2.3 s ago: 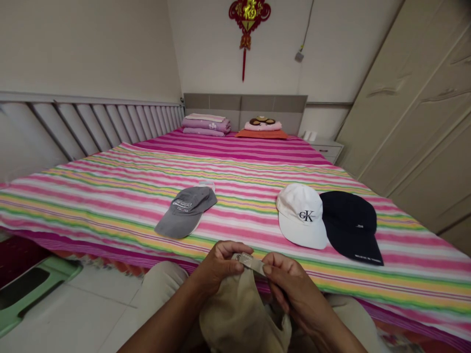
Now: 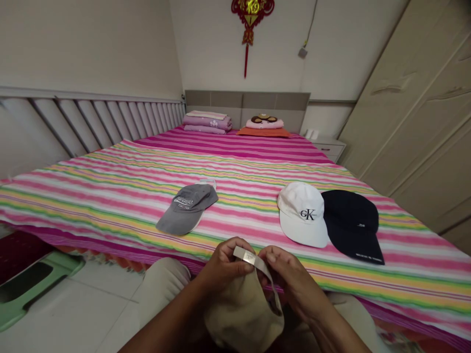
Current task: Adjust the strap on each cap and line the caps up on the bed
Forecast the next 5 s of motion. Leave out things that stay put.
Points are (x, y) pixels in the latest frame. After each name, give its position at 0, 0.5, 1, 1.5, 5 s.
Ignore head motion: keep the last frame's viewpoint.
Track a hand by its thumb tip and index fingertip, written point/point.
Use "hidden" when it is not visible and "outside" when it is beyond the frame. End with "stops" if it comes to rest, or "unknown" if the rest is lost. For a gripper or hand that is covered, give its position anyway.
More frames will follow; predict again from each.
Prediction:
left hand: (254, 270)/(251, 255) (252, 275)/(251, 260) (252, 278)/(251, 262) (241, 260)/(256, 258) unknown
right hand: (263, 255)/(262, 265) (257, 261)/(262, 269) (255, 267)/(262, 274) (254, 269)/(262, 276) unknown

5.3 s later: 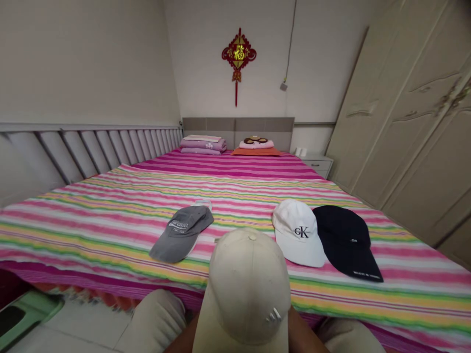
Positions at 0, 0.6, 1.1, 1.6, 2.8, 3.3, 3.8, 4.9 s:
beige baseball cap: hidden (256, 288) (251, 249) (259, 216) (254, 223) stops

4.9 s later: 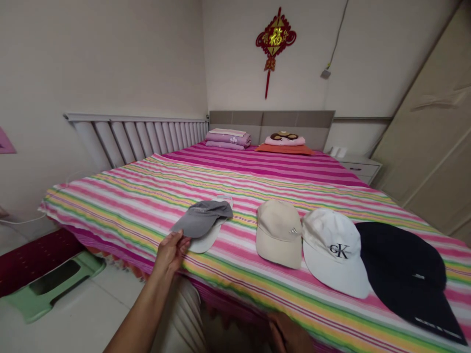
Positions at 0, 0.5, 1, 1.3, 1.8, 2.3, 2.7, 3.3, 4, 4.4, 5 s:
gray "Always" baseball cap: (200, 219) (252, 272) (279, 314) (279, 323) (278, 342) (275, 352) outside outside outside outside outside
left hand: (185, 231)/(180, 234) (238, 319)/(237, 291) (228, 289)/(243, 296) (235, 309)/(246, 312) (244, 300)/(257, 290) (261, 292)/(265, 289) (276, 295)/(277, 293) (284, 310)/(280, 291) (267, 284)/(269, 277) (273, 294)/(274, 283) (283, 306)/(284, 292)
right hand: (273, 323)/(265, 320) (303, 277)/(266, 279) (320, 282)/(303, 283) (321, 288)/(308, 285) (342, 322)/(314, 320) (331, 310)/(312, 312) (310, 306)/(302, 303) (285, 295)/(287, 305) (290, 292)/(290, 302) (288, 294)/(290, 309) (287, 293)/(288, 307)

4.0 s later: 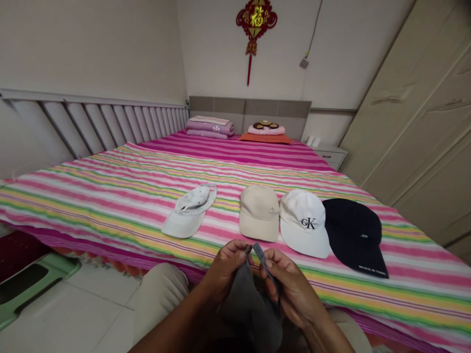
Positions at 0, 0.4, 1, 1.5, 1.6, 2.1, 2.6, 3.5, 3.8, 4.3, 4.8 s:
gray "Always" baseball cap: (250, 309) (252, 311) (253, 314) (253, 313) (252, 313) (251, 313) (250, 315) (254, 317) (253, 320) (254, 317) (256, 321)
left hand: (247, 254)/(249, 248) (252, 261)/(254, 252) (261, 268)/(262, 259) (258, 269)/(262, 265) (258, 272)/(263, 268) (257, 276)/(253, 265) (253, 265)/(246, 272) (253, 266)/(249, 274) (256, 278)/(256, 275) (255, 276)/(257, 282) (257, 281)/(256, 284)
right hand: (266, 256)/(266, 265) (265, 259)/(267, 271) (264, 258)/(265, 270) (263, 265)/(269, 265) (261, 266)/(269, 266) (256, 273)/(254, 262) (257, 280)/(252, 272) (260, 278)/(258, 275) (262, 267)/(265, 274) (262, 263)/(262, 270) (265, 260)/(266, 273)

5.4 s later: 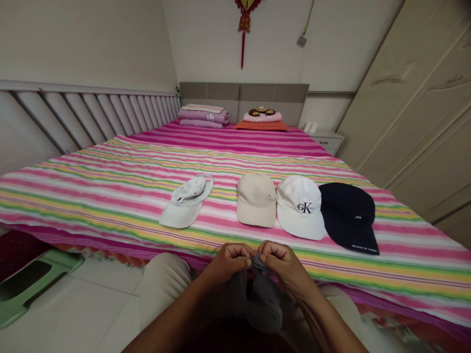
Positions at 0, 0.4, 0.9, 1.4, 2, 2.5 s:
left hand: (254, 262)/(251, 264) (252, 264)/(248, 265) (253, 271)/(249, 261) (249, 267)/(247, 257) (250, 257)/(237, 252) (241, 254)/(244, 250)
right hand: (259, 254)/(268, 263) (256, 258)/(264, 267) (256, 262)/(267, 270) (260, 248)/(260, 256) (250, 262)/(246, 267) (254, 260)/(261, 274)

